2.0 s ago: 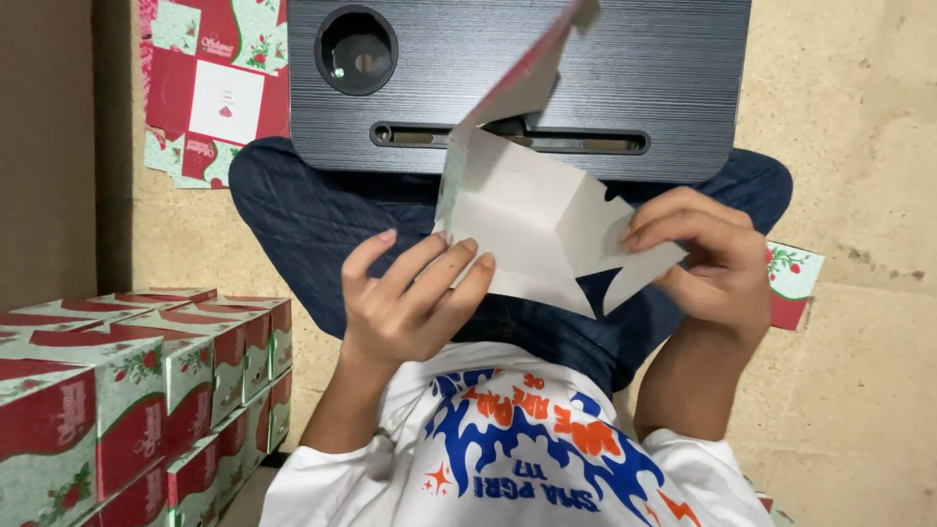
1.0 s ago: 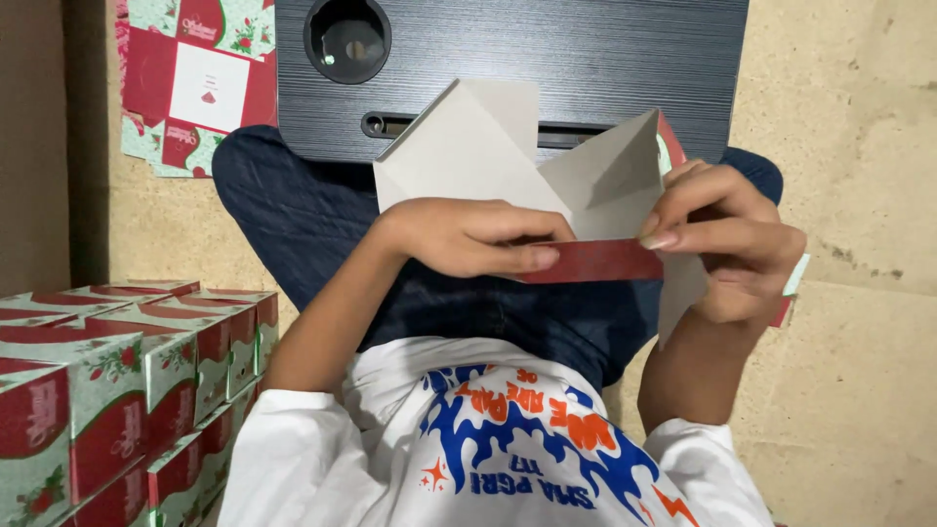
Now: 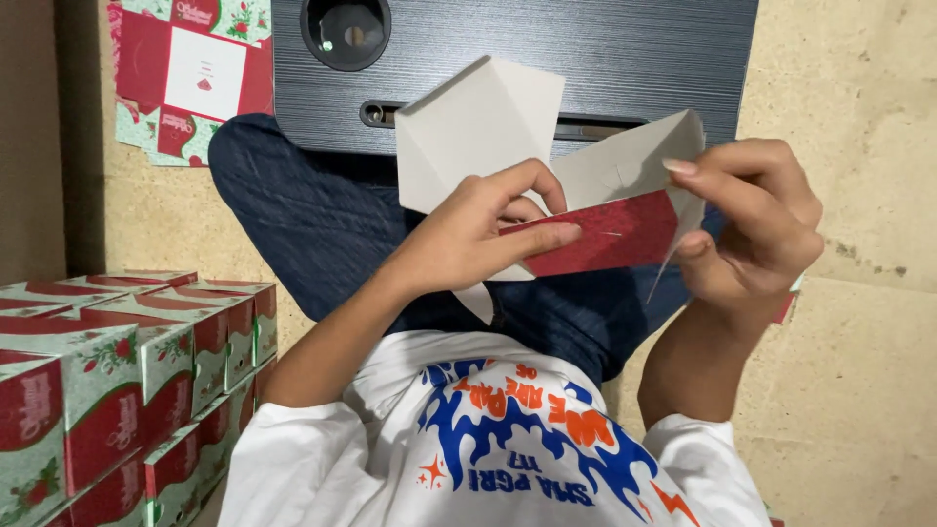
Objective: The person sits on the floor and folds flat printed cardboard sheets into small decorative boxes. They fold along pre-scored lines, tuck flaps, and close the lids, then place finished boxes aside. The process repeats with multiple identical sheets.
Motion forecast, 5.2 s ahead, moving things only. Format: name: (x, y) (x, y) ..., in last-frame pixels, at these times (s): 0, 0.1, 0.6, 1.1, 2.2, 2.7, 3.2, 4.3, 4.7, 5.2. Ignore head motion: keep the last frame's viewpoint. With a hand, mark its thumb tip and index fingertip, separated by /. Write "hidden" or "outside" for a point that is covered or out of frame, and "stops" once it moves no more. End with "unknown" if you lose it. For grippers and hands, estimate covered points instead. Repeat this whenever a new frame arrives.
red and green floral cardboard box: (564, 198) (570, 205) (565, 240) (551, 293) (622, 274) (638, 193) (642, 220) (610, 211) (615, 211) (607, 208)
left hand: (573, 235)/(551, 222) (560, 241)/(569, 244) (545, 232)/(539, 232) (553, 320)/(550, 330) (449, 413)/(440, 299) (585, 287)/(539, 160) (590, 311)/(550, 172) (557, 290)/(514, 172) stops
right hand: (684, 236)/(683, 165) (695, 243)/(695, 175) (618, 265)/(615, 225) (603, 320)/(605, 296) (720, 339)/(728, 317) (633, 273)/(717, 240) (617, 286)/(682, 224) (638, 278)/(666, 234) (627, 282)/(652, 259) (630, 283)/(623, 249)

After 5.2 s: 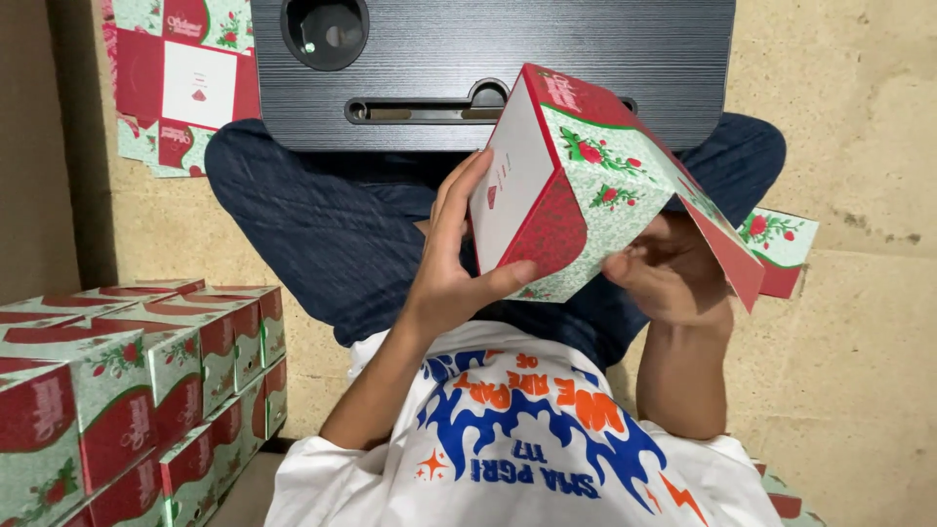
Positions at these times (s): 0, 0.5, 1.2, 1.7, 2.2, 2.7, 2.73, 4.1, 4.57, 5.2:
red and green floral cardboard box: (586, 187) (568, 136) (544, 20) (542, 28) (540, 35) (547, 34) stops
left hand: (532, 268)/(490, 157) (445, 159)/(500, 144) outside (459, 3)/outside (464, 2)/outside (463, 1)/outside (462, 1)/outside outside (466, 1)/outside outside
right hand: (615, 261)/(607, 228) (706, 205)/(732, 194) outside outside (658, 8)/outside (668, 10)/outside (667, 10)/outside (647, 14)/outside stops

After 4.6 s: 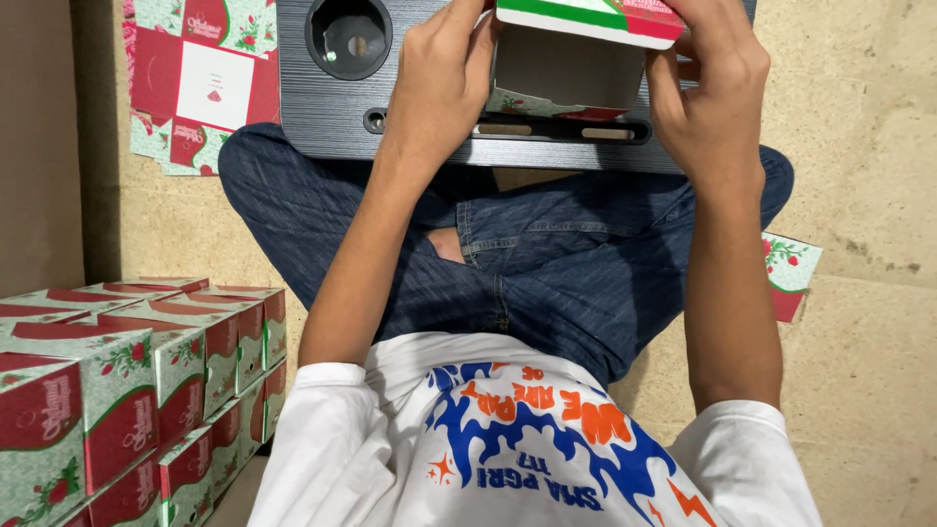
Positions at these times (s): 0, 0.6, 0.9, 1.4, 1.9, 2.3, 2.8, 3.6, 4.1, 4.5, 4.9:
red and green floral cardboard box: (571, 56) (570, 56) (570, 57) (570, 55) (583, 50) (586, 49) (587, 49) (576, 34) (670, 162) (817, 279) (812, 282)
left hand: (492, 20)/outside (490, 16)/(502, 1) (491, 15)/(501, 7) (484, 38)/outside (493, 46)/outside (494, 48)/outside (510, 89)/(521, 18) (519, 108)/(521, 61) (588, 217)/(613, 187) (517, 245)/(520, 209) (437, 232)/(431, 202)
right hand: (669, 38)/outside (670, 42)/outside (668, 40)/outside (659, 38)/outside (668, 50)/(668, 2) (664, 53)/(654, 10) (622, 94)/(655, 5) (646, 83)/(651, 51) (738, 201)/(811, 142) (845, 315)/(855, 334) (871, 286)/(928, 301)

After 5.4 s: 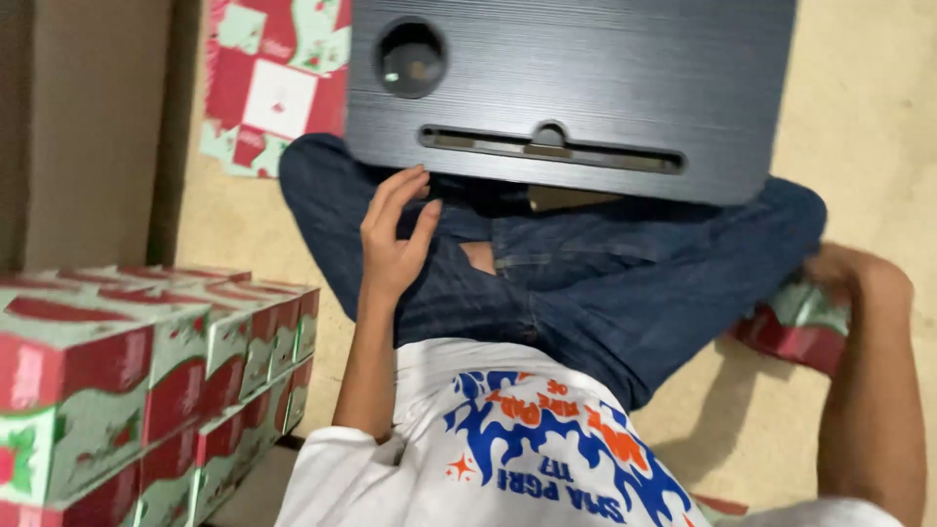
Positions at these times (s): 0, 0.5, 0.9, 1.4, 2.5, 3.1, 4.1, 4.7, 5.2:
red and green floral cardboard box: (808, 325) (753, 409) (814, 468) stops
red and green floral cardboard box: (758, 322) (698, 391) (718, 396) stops
flat printed cardboard box sheet: (280, 100) (280, 100) (280, 100) (262, 98) (248, 74) (213, 52) (557, 66) (590, 77) (591, 76)
left hand: (431, 202)/(427, 177) (305, 119)/(292, 107) (330, 129)/(312, 96) (313, 109)/(317, 110) (262, 77)/(260, 74) (237, 84)/(215, 72) (546, 157)/(519, 140) (575, 175)/(595, 227) (635, 92)/(614, 33)
right hand: (807, 275)/(805, 287) (730, 346)/(722, 343) (679, 265)/(707, 235) (646, 254)/(665, 239) (647, 253)/(666, 239) (646, 252)/(666, 239) (646, 251)/(667, 236) (647, 248)/(667, 234) (751, 139)/(756, 108)

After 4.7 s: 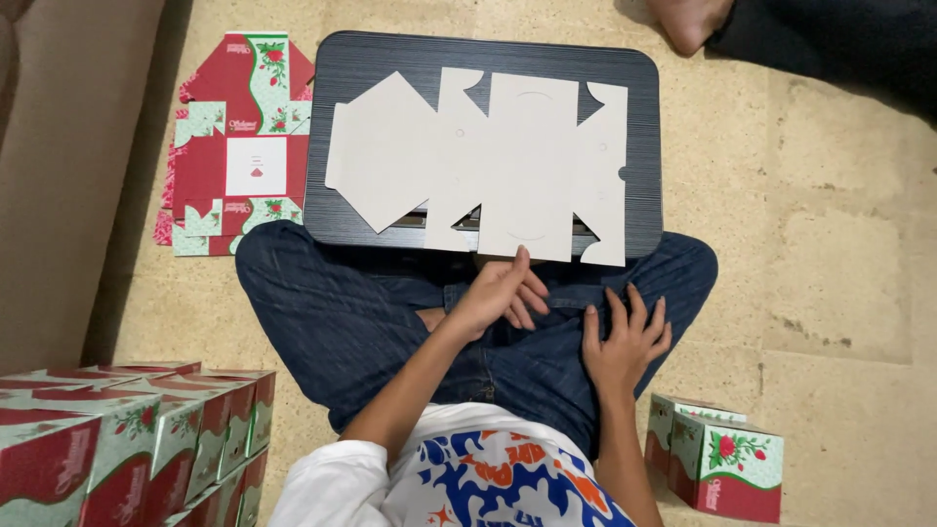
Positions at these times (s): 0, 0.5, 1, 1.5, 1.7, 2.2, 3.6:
flat printed cardboard box sheet: (527, 168) (528, 167) (527, 164) (510, 164) (512, 162) (515, 163) (521, 145)
left hand: (524, 244)/(545, 289) (564, 178)/(544, 135) (565, 187)/(543, 136) (526, 140)/(530, 108) (538, 166)/(544, 135) (536, 162)/(542, 134) (550, 141)/(552, 114)
right hand: (592, 306)/(608, 293) (657, 213)/(659, 189) (656, 181)/(647, 169) (567, 183)/(555, 172) (577, 162)/(568, 154) (578, 117)/(577, 112) (585, 142)/(597, 128)

